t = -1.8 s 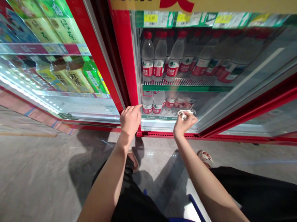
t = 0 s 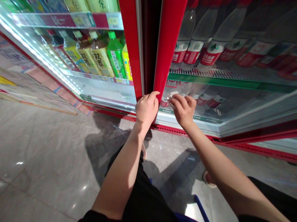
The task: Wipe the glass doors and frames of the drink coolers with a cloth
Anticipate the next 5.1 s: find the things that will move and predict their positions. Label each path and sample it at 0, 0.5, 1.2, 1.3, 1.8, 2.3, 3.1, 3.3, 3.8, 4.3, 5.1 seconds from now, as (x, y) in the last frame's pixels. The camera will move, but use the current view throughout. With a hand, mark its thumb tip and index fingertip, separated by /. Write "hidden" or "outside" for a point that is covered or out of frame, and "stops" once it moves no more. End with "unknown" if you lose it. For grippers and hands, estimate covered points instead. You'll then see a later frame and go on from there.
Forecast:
white wiping cloth: (173, 96) (165, 102) (159, 108) (164, 111) (162, 113) (165, 112) (167, 105) (177, 110) (188, 109) (188, 109) (180, 110)
left hand: (153, 97)/(159, 93) (152, 99)/(158, 95) (153, 100)/(158, 96) (153, 100)/(159, 96) (155, 101)/(160, 98) (159, 102)/(163, 100) (159, 104)/(164, 101) (162, 105)/(170, 99) (165, 102)/(175, 86) (163, 104)/(178, 89) (166, 106)/(182, 90)
right hand: (170, 103)/(168, 100) (169, 107)/(163, 105) (164, 115)/(158, 110) (166, 118)/(161, 111) (166, 118)/(159, 114) (169, 116)/(162, 112) (172, 112)/(165, 107) (179, 114)/(173, 109) (187, 112)/(182, 107) (186, 111)/(183, 105) (183, 116)/(177, 110)

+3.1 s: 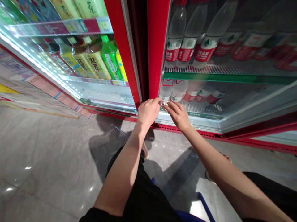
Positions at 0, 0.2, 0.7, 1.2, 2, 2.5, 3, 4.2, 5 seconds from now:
white wiping cloth: (165, 104) (175, 108) (185, 107) (186, 106) (178, 109) (181, 108) (185, 107) (186, 102) (196, 101)
left hand: (156, 103)/(161, 101) (158, 105)/(166, 98) (161, 102)/(170, 84) (160, 103)/(173, 88) (163, 105)/(177, 88) (167, 105)/(180, 88) (169, 105)/(183, 88) (176, 104)/(193, 86) (174, 105)/(192, 89)
right hand: (170, 111)/(162, 106) (177, 113)/(171, 108) (185, 109)/(179, 105) (184, 109)/(180, 103) (182, 114)/(175, 109) (184, 113)/(178, 108) (187, 112)/(180, 106) (191, 110)/(184, 107) (197, 107)/(192, 104)

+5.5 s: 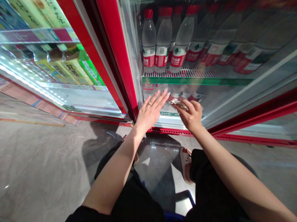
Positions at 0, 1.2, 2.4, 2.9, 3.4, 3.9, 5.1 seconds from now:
white wiping cloth: (175, 102) (173, 107) (186, 109) (195, 110) (197, 110) (203, 112) (233, 106)
left hand: (156, 109)/(169, 94) (161, 110)/(174, 96) (169, 111)/(184, 98) (170, 112)/(187, 100) (175, 114)/(195, 102) (182, 114)/(202, 103) (191, 115)/(214, 104)
right hand: (177, 108)/(172, 106) (177, 113)/(171, 110) (191, 116)/(183, 110) (198, 115)/(194, 110) (201, 115)/(196, 112) (205, 114)/(202, 111) (233, 108)/(231, 104)

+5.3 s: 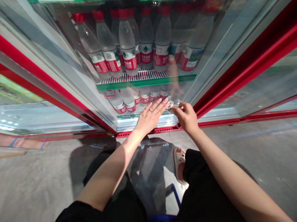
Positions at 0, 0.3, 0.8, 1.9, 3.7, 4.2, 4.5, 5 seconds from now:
white wiping cloth: (172, 105) (190, 101) (191, 104) (188, 107) hidden (172, 115) (176, 114) (171, 112)
left hand: (156, 115)/(168, 103) (158, 114)/(170, 102) (160, 114)/(173, 103) (155, 117)/(169, 106) (140, 123)/(153, 113) (136, 123)/(148, 112) (135, 122)/(145, 109) (130, 122)/(139, 109)
right hand: (177, 110)/(171, 108) (193, 106)/(186, 100) (188, 109)/(183, 107) (190, 111)/(186, 108) unknown

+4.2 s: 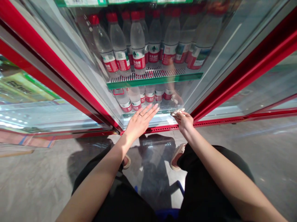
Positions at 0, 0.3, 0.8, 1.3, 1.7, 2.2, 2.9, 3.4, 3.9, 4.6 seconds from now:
white wiping cloth: (178, 113) (182, 111) (178, 110) (172, 111) (161, 111) (152, 114) (145, 117) (139, 118) (134, 120) (128, 118)
left hand: (145, 120)/(158, 109) (144, 119)/(155, 106) (139, 119)/(149, 105) (132, 121)/(140, 107) (129, 121)/(137, 107) (121, 121)/(127, 106) (112, 124)/(115, 108) (107, 120)/(108, 101) (106, 120)/(106, 102) (105, 121)/(107, 104)
right hand: (175, 111)/(180, 113) (179, 109)/(184, 111) (176, 106)/(180, 110) (169, 108)/(174, 111) (160, 109)/(164, 110) (153, 109)/(153, 108) (145, 113)/(148, 112) (142, 109)/(141, 110) (138, 110)/(137, 111) (127, 116)/(130, 116)

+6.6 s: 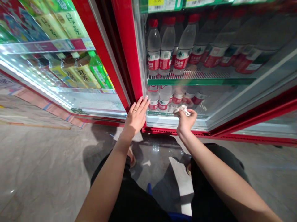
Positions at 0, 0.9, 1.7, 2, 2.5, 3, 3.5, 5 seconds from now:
white wiping cloth: (181, 110) (145, 113) (146, 115) (152, 119) (149, 122) (150, 122) (151, 122) (150, 117)
left hand: (144, 114)/(150, 99) (134, 113)/(138, 96) (137, 115)/(142, 100) (139, 116)/(144, 101) (138, 117)/(143, 101) (138, 116)/(144, 100) (141, 117)/(146, 102) (138, 117)/(144, 102)
right hand: (178, 112)/(186, 111) (148, 117)/(144, 116) (151, 121)/(145, 118) (153, 122)/(149, 121) (153, 124)/(148, 123) (153, 124)/(149, 123) (155, 124)/(149, 122) (156, 118)/(149, 115)

